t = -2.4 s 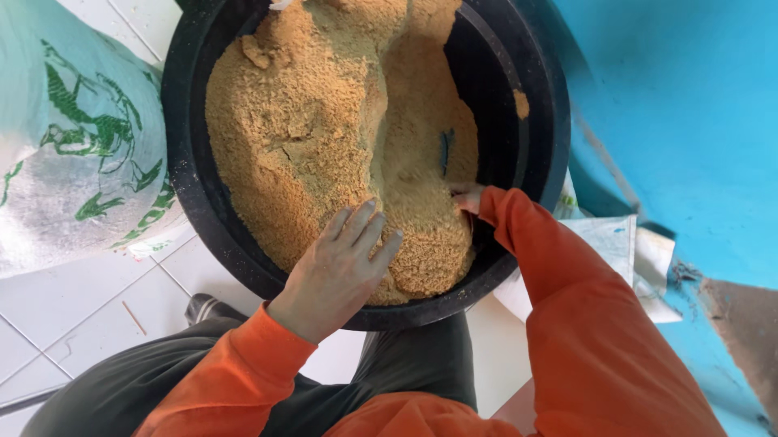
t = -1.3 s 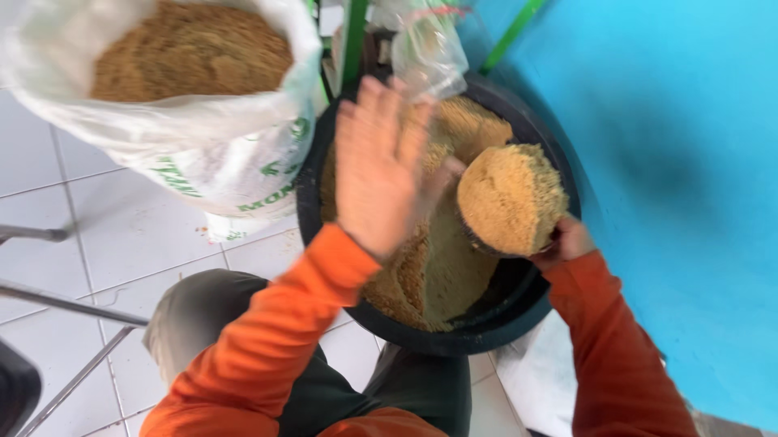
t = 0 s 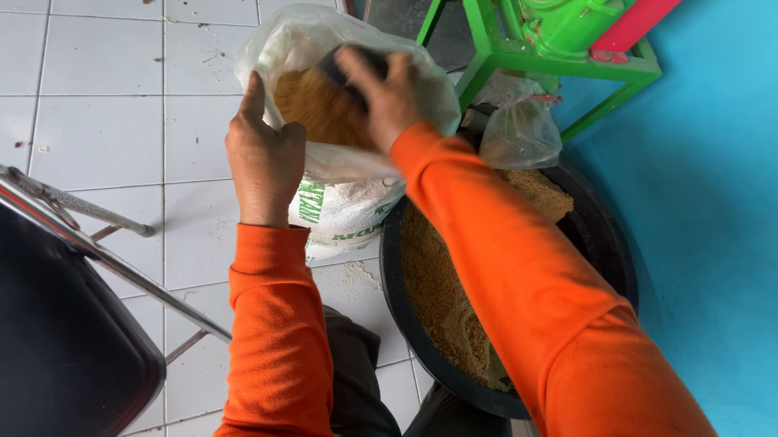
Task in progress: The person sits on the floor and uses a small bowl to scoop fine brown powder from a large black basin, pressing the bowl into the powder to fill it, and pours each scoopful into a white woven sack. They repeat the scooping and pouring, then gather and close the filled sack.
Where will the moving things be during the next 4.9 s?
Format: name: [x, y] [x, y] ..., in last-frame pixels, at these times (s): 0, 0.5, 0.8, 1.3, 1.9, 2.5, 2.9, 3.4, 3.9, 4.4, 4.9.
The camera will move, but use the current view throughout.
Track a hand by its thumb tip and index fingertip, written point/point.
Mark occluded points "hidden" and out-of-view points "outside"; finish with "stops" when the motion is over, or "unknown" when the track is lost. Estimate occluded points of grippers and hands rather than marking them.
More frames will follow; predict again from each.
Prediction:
small black bowl with red inside: [355, 80] [352, 59] [406, 46] [553, 272] hidden hidden hidden [525, 286] stops
white woven sack with green print: [343, 127] [336, 139] [340, 133] [336, 145] stops
left hand: [287, 133]/[253, 77] [290, 127]/[251, 75] [288, 135]/[246, 83] [243, 138]/[250, 126] [490, 110]/[467, 110] [470, 96]/[451, 85] [490, 99]/[471, 91] [484, 112]/[473, 119] [475, 97]/[480, 101] [476, 106]/[488, 112] [449, 247]/[433, 207]
right hand: [368, 105]/[347, 61] [366, 105]/[349, 46] [408, 74]/[435, 11] [579, 276]/[609, 266] [522, 167]/[539, 155] [629, 130]/[592, 137] [590, 93]/[547, 90] [584, 222]/[577, 217] [541, 363]/[569, 355] [535, 362]/[557, 355] [531, 362]/[555, 354]

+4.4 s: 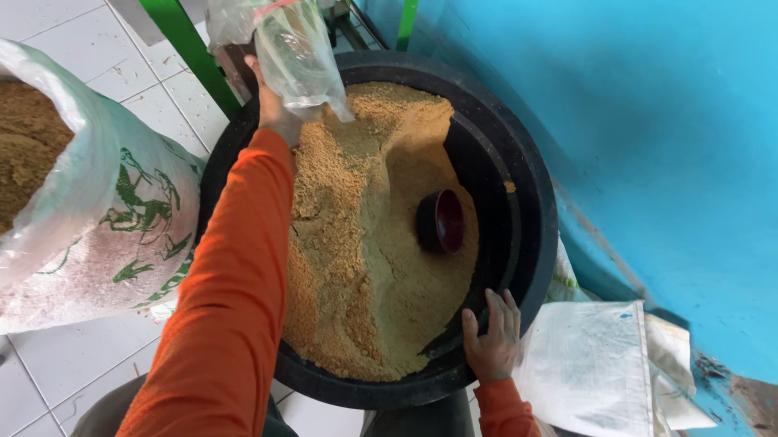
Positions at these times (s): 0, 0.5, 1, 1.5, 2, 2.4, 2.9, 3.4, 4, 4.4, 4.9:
white woven sack with green print: [85, 194] [85, 194] [85, 194] [85, 194] [85, 194] [87, 214] [83, 228] [106, 308] [101, 316] [94, 331] [97, 362]
left hand: [230, 40]/[281, 32] [264, 260]/[235, 210] [270, 341]/[267, 299] [269, 382]/[274, 339] outside outside outside outside outside outside outside
right hand: [465, 309]/[488, 291] [454, 319]/[478, 298] [455, 311]/[475, 293] [448, 257]/[472, 253] [183, 179]/[259, 184] [157, 132]/[173, 162] [107, 156]/[190, 198] [172, 237]/[230, 250] [172, 316]/[207, 326] [217, 301]/[247, 322] [202, 317]/[248, 334]

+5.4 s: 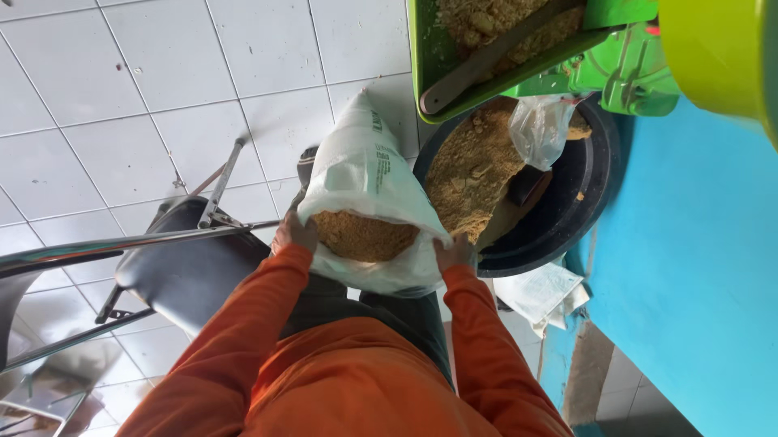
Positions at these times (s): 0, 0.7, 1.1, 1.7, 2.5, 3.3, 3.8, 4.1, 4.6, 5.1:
small black bowl with red inside: [526, 187] [526, 187] [526, 187] [526, 187] [526, 187] [526, 187] [526, 187] [526, 187] [524, 184] [508, 189]
white woven sack with green print: [367, 206] [370, 194] [367, 196] [369, 184] [381, 188] [354, 160] [304, 135] stops
left hand: [316, 211]/[294, 203] [327, 185]/[320, 175] [310, 198]/[313, 193] [338, 240]/[315, 241] [302, 246]/[297, 235] [356, 273]/[356, 257] [362, 391]/[361, 391] [388, 353]/[385, 354] [453, 238]/[459, 226] [456, 225]/[454, 212]
right hand: [432, 237]/[452, 224] [397, 181]/[422, 157] [421, 210]/[431, 208] [384, 279]/[390, 259] [454, 234]/[462, 234] [411, 317]/[417, 298] [444, 411]/[444, 410] [459, 362]/[458, 358] [522, 214]/[518, 194] [527, 201]/[514, 176]

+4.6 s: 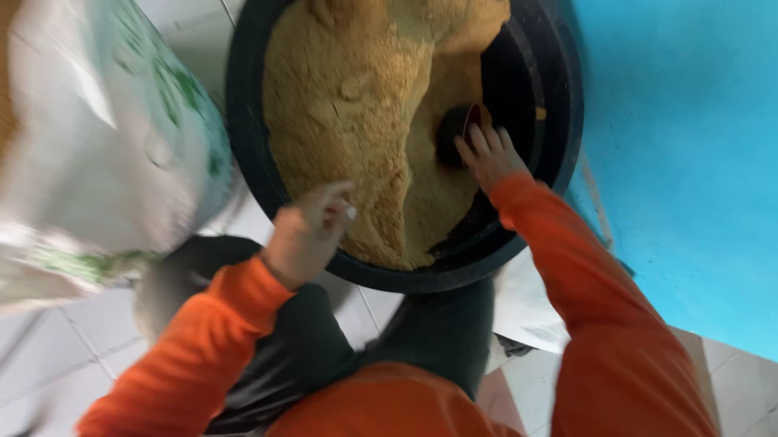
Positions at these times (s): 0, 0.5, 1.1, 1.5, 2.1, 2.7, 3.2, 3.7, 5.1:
small black bowl with red inside: [459, 134] [450, 169] [466, 87] [427, 143] [432, 205] [460, 182] [518, 132] outside [494, 83]
white woven sack with green print: [103, 146] [103, 146] [103, 146] [103, 146] [103, 146] [103, 146] [103, 146] [65, 1] [130, 140]
left hand: [348, 213]/[351, 184] [343, 183]/[336, 164] [336, 169]/[329, 155] [343, 179]/[335, 164] [338, 185]/[332, 167] [189, 221]/[179, 207] [123, 164]/[88, 108] [35, 244]/[41, 236] [325, 277]/[337, 265]
right hand: [471, 162]/[451, 133] [478, 164]/[446, 138] [472, 113]/[486, 65] [429, 160]/[420, 119] [444, 182]/[426, 168] [491, 168]/[472, 155] [556, 138]/[531, 111] outside [501, 88]/[553, 38]

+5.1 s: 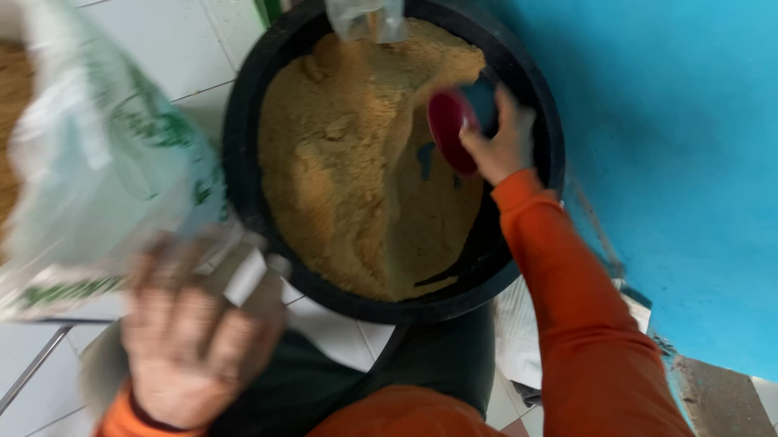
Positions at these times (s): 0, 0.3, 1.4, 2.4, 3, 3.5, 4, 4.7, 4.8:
small black bowl with red inside: [462, 127] [463, 92] [431, 132] [429, 248] [477, 188] [472, 59] outside outside outside
white woven sack with green print: [103, 164] [103, 164] [103, 164] [103, 164] [103, 164] [103, 164] [53, 124] [148, 188] [148, 188]
left hand: [262, 284]/[263, 268] [334, 272]/[331, 237] [310, 288]/[302, 260] [325, 275]/[319, 238] unknown
right hand: [459, 130]/[500, 85] [446, 124]/[479, 82] [434, 142]/[416, 120] [446, 226]/[422, 207] [509, 179]/[493, 165] outside outside outside outside

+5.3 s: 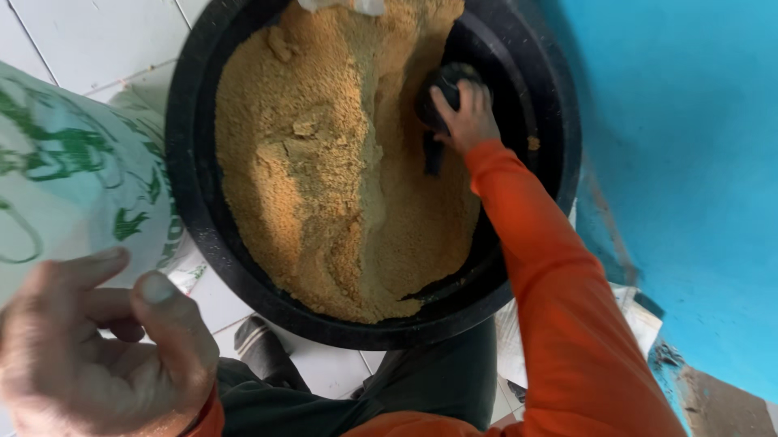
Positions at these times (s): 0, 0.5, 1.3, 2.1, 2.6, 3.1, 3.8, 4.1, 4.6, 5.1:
small black bowl with red inside: [447, 97] [448, 206] [402, 157] [424, 245] [454, 216] [492, 115] outside outside hidden [469, 76]
white woven sack with green print: [79, 176] [79, 176] [79, 176] [79, 176] [79, 176] [79, 176] outside outside outside outside
left hand: [146, 297]/[41, 276] [134, 300]/[34, 290] [292, 272]/[291, 230] [325, 269]/[331, 226] [1, 410]/outside outside outside outside unknown
right hand: [435, 132]/[431, 85] [434, 215]/[442, 185] [406, 165]/[388, 137] [441, 223]/[414, 205] [474, 188]/[461, 170] [548, 82]/[521, 72] unknown

